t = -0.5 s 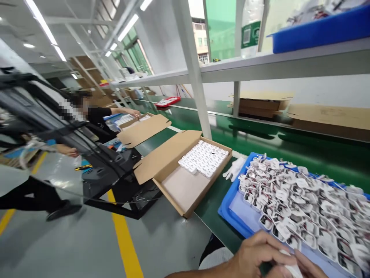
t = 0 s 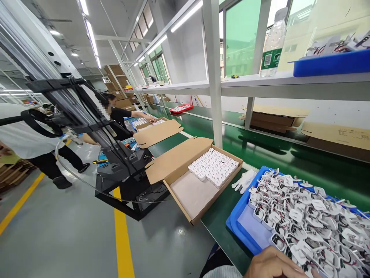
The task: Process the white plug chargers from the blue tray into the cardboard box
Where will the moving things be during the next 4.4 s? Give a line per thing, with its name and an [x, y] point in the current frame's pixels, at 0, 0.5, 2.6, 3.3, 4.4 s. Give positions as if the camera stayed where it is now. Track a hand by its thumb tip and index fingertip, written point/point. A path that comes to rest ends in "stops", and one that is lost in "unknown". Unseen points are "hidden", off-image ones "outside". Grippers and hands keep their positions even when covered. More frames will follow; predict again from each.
white plug charger: outside outside [208, 179] stops
white plug charger: [279, 242] [279, 242] [279, 242] [283, 251] outside

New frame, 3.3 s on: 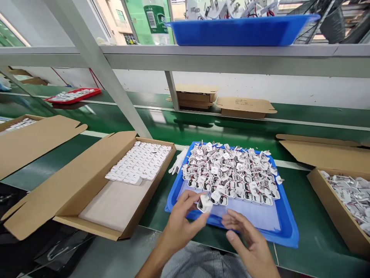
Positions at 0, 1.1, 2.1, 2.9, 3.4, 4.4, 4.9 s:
white plug charger: [205, 204] [215, 219] [218, 221] [220, 222] [221, 226] [133, 183] [140, 183]
left hand: [206, 212]/[207, 195] [218, 223]/[217, 213] [218, 228]/[221, 211] [217, 229]/[224, 217] [219, 233]/[225, 222] [140, 188]/[136, 179] [141, 185]/[141, 181]
right hand: [228, 230]/[226, 212] [221, 223]/[217, 206] [227, 223]/[222, 217] [225, 229]/[224, 207] [226, 231]/[223, 208] [234, 227]/[230, 214] unknown

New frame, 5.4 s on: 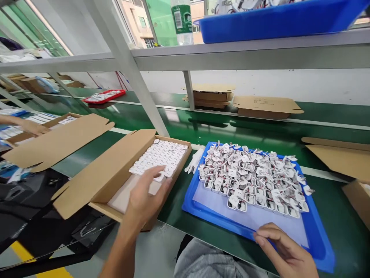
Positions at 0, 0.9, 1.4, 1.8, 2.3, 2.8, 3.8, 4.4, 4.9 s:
white plug charger: [233, 202] [246, 230] [232, 218] [225, 226] [237, 229] [238, 232] [242, 231] [243, 235] [243, 236]
left hand: [172, 180]/[169, 170] [240, 231]/[245, 220] [237, 229]/[235, 211] [235, 223]/[231, 217] [235, 230]/[243, 219] [236, 230]/[245, 227] [237, 238]/[247, 224] [238, 241]/[247, 228] [242, 237]/[248, 228]
right hand: [258, 242]/[261, 245] [248, 231]/[243, 215] [247, 240]/[246, 211] [241, 245]/[236, 220] [246, 247]/[235, 234] [246, 246]/[239, 236] [248, 237]/[242, 219] [248, 239]/[242, 222] [248, 237]/[244, 218]

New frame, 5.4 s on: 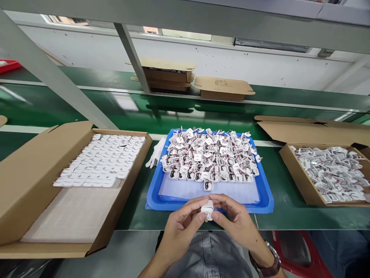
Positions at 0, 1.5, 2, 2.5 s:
white plug charger: [207, 210] hidden hidden [230, 205]

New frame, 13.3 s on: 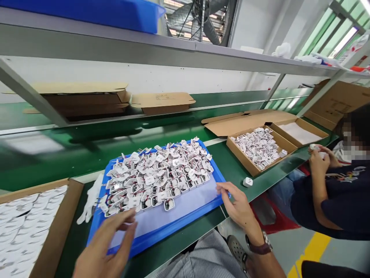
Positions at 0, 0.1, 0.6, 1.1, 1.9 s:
white plug charger: [169, 204] [169, 204] [169, 206] [188, 202] [176, 203]
right hand: [221, 191]/[212, 187] [217, 190]/[210, 186] [180, 213]/[177, 204] [184, 199]/[182, 195] [188, 211]/[179, 196]

